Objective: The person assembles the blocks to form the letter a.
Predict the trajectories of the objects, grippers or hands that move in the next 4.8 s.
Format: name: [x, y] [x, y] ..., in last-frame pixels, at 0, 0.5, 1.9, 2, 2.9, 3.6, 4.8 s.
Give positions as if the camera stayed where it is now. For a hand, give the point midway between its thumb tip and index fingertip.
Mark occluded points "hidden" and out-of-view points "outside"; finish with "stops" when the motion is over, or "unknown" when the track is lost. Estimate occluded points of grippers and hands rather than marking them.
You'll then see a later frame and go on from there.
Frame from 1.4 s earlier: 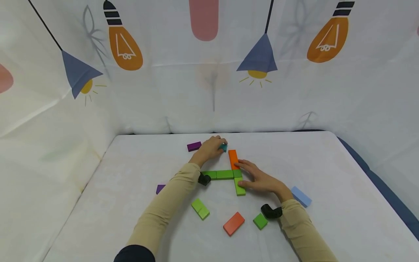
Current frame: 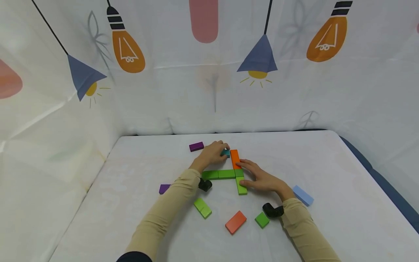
left hand: [229, 154] [230, 154] [211, 150] [207, 149] [195, 152] stops

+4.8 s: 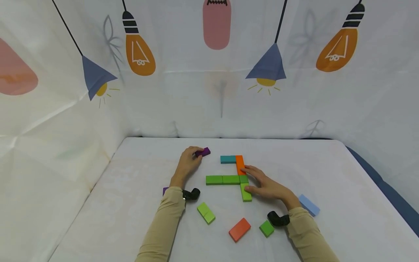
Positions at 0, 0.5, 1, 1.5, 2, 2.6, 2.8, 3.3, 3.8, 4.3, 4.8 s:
dark magenta-purple block: [203, 153] [206, 154] [208, 156] [210, 158] [212, 160] stops
left hand: [202, 154] [204, 156] [207, 157] [209, 160] [210, 162] [211, 162] [212, 163] [212, 163] [212, 163] [211, 160] [208, 158]

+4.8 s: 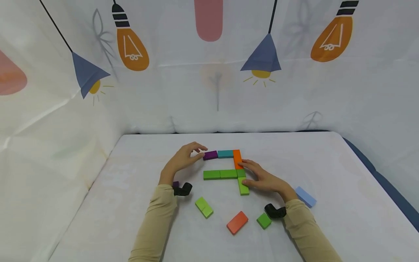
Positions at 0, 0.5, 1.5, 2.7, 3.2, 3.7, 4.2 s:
violet block: [175, 184] [175, 184] [168, 193] [184, 189] [190, 189] [194, 189] [194, 188]
left hand: [205, 153] [181, 180] [179, 185] [193, 178] [199, 177] [203, 177] [203, 177]

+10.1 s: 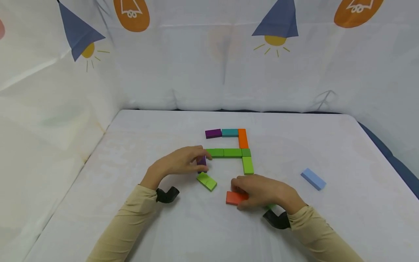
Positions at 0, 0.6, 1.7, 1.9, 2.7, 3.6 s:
coral red block: [236, 198] [234, 191] [230, 181] stops
left hand: [209, 168] [207, 186] unknown
right hand: [237, 203] [235, 195] [231, 186] stops

